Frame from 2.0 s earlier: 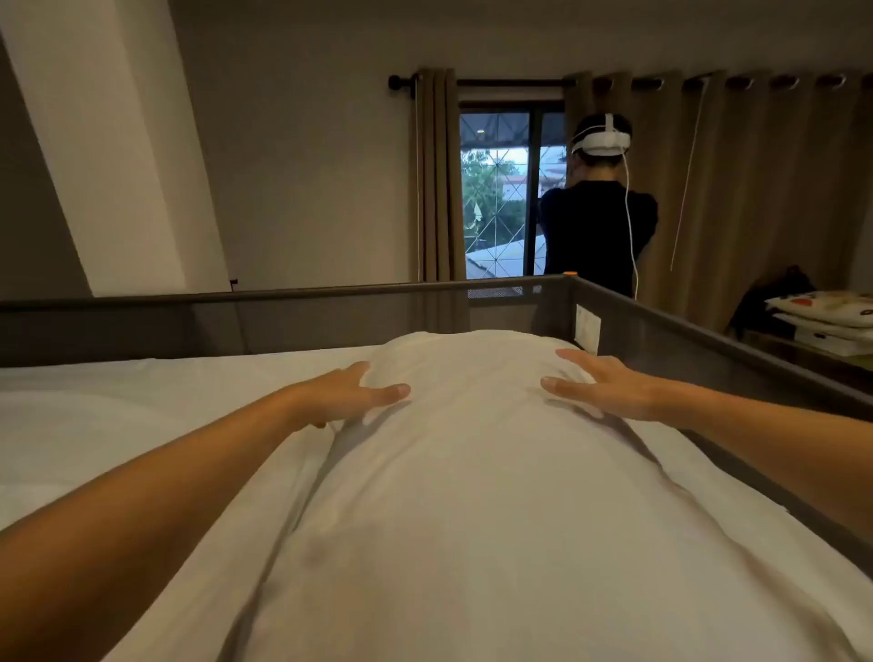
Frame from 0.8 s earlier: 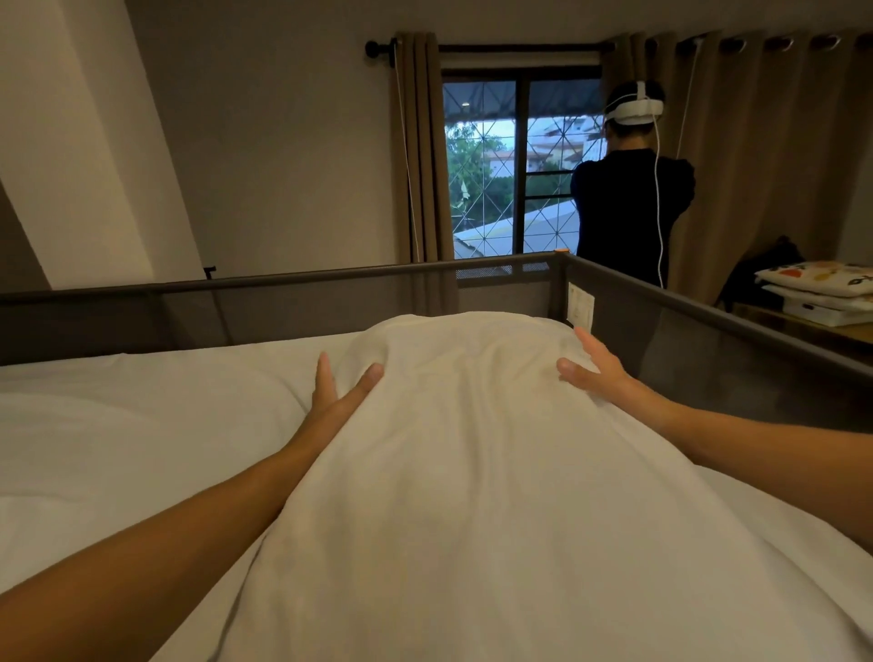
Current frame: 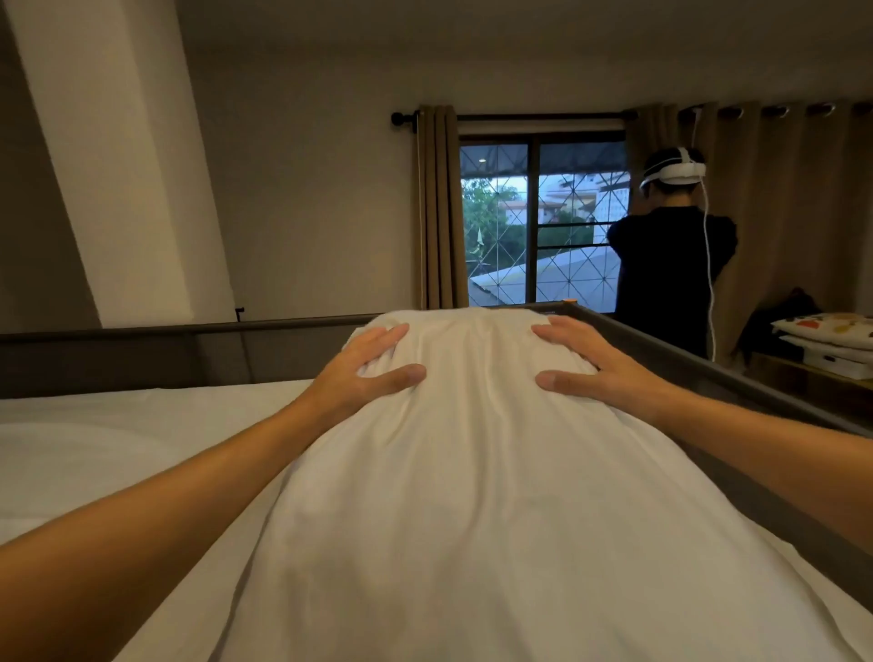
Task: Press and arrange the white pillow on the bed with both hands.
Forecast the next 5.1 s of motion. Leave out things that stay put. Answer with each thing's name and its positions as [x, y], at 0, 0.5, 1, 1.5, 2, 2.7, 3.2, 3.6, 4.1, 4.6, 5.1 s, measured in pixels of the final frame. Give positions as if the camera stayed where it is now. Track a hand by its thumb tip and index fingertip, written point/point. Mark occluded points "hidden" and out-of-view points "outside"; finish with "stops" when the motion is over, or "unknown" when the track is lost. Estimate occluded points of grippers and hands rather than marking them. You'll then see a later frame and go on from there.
white pillow: [477, 444] [444, 360] outside hidden hidden hidden hidden hidden hidden hidden hidden
left hand: [418, 367]/[407, 321] [336, 220]/[315, 161] unknown
right hand: [540, 380]/[528, 325] [500, 236]/[471, 179] [66, 122]/[71, 61] unknown

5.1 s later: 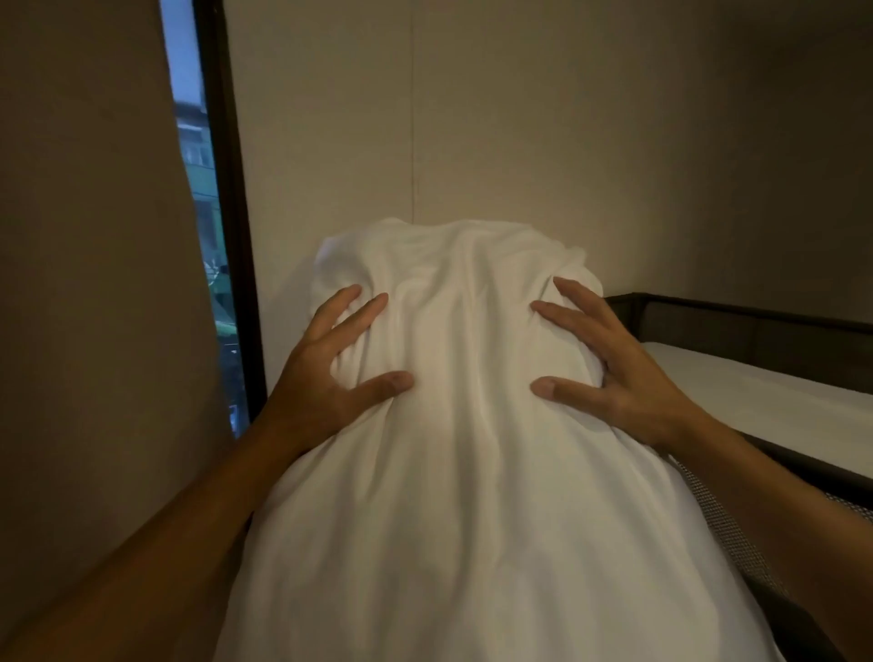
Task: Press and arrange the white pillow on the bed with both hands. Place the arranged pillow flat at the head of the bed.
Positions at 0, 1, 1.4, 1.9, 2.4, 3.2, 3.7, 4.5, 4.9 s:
white pillow: [472, 426] [631, 294] [635, 288] [641, 284] [647, 307] [629, 354] [618, 358] [610, 366] [620, 372]
left hand: [409, 378]/[386, 295] [580, 219]/[572, 185] [588, 225]/[593, 202] [603, 227]/[615, 213] [621, 244]/[632, 231] [615, 303]/[626, 296] [609, 307]/[617, 301] [596, 320]/[605, 316] [623, 310]/[629, 304]
right hand: [539, 383]/[537, 302] [700, 218]/[693, 181] [685, 219]/[690, 194] [679, 223]/[695, 209] [695, 248]/[709, 235] [672, 314]/[690, 305] [662, 321]/[679, 313] [655, 340]/[679, 338] [665, 315]/[685, 317]

